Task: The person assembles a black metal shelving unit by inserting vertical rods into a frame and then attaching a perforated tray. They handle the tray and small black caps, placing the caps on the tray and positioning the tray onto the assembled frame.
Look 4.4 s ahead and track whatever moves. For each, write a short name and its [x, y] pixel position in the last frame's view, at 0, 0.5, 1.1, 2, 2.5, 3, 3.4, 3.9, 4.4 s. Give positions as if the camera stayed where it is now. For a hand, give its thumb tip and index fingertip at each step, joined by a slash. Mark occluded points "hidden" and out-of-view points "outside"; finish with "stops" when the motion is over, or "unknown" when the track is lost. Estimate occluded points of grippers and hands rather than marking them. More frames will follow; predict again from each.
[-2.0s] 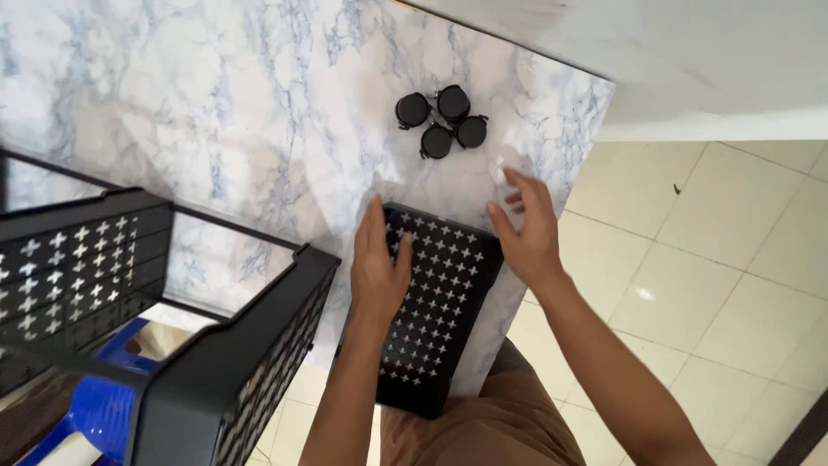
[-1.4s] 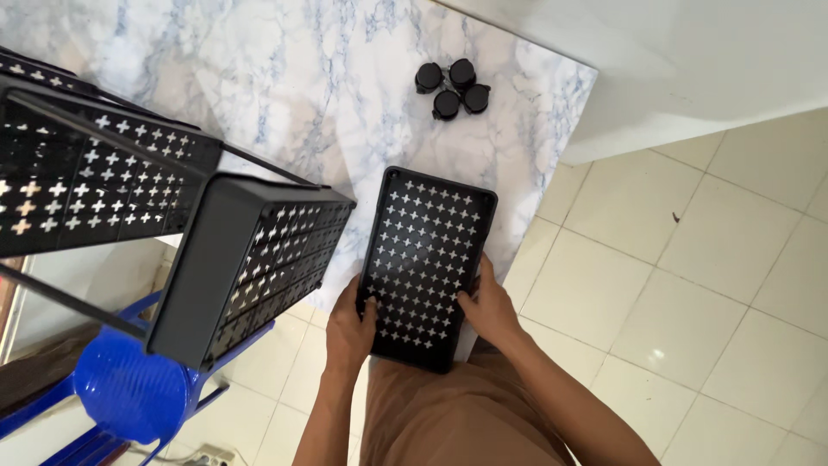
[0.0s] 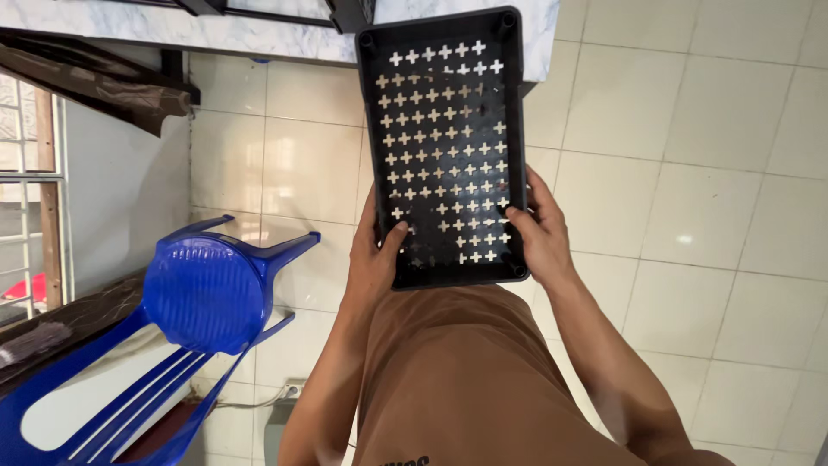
black perforated tray: [446, 149] [353, 187] [224, 201] [227, 179] [262, 171] [283, 160] [281, 157] [245, 156] [124, 110]
black shelving frame with rods: [220, 10] [220, 10] [220, 10] outside outside outside outside outside outside
left hand: [402, 225]/[381, 180] [308, 257]/[293, 215] [185, 270]/[172, 230] [179, 244]/[166, 203] [207, 230]/[202, 186] [219, 215]/[219, 168] [216, 209]/[215, 160] [184, 216]/[178, 165] [76, 187]/[62, 136]
right hand: [512, 212]/[518, 165] [417, 229]/[424, 186] [289, 202]/[292, 166] outside outside [374, 13]/outside [371, 15]/outside outside [102, 76]/[80, 59]

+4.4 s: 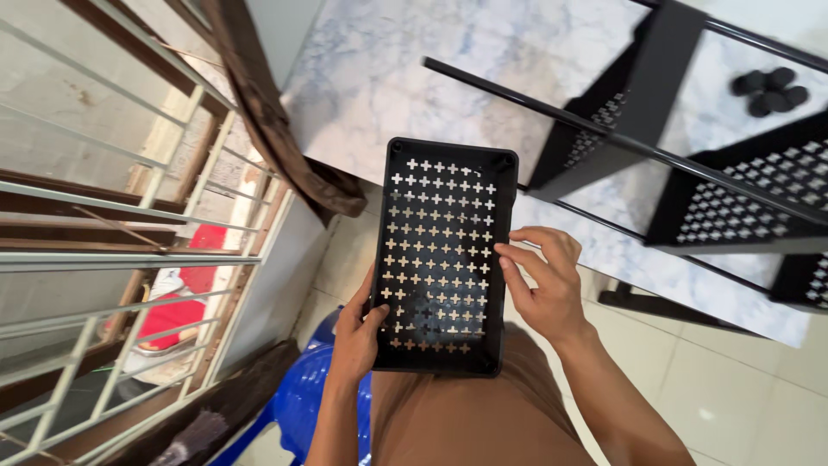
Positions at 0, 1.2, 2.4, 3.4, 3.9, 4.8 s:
black perforated tray: [444, 256] [383, 78] [386, 61] [387, 65] stops
left hand: [382, 312]/[378, 261] [321, 109]/[319, 79] [306, 123]/[309, 116] [303, 122]/[307, 117] stops
right hand: [503, 259]/[501, 247] [421, 126]/[427, 89] [364, 121]/[365, 96] [349, 150]/[329, 141] [370, 154]/[341, 149] [366, 156]/[357, 154]

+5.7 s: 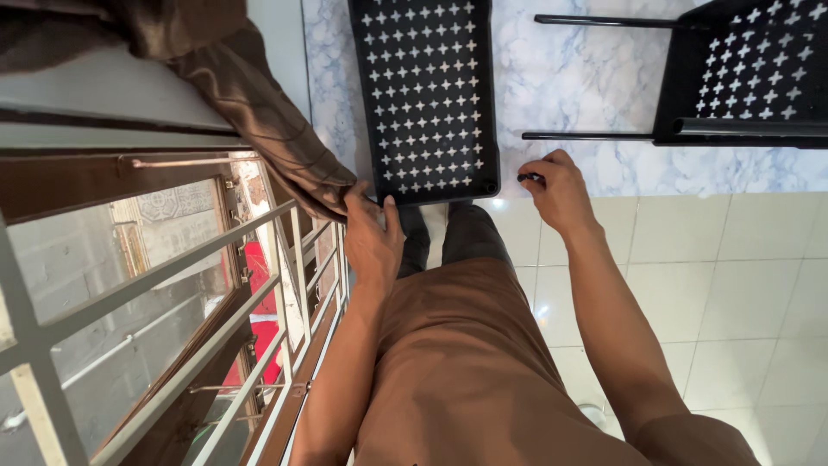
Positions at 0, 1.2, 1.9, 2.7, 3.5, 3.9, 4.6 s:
small black cap: hidden [543, 178] [544, 179] [499, 202] [486, 192] stops
left hand: [388, 199]/[364, 182] [444, 171]/[417, 132] [441, 173]/[414, 133] [445, 172]/[414, 131] [441, 170]/[413, 132] [449, 166]/[417, 128] [448, 167]/[419, 126]
right hand: [526, 184]/[523, 174] [536, 182]/[539, 173] [532, 182]/[530, 175] [497, 212]/[499, 202] [480, 201]/[484, 187] [477, 202]/[479, 187] [487, 196]/[491, 175]

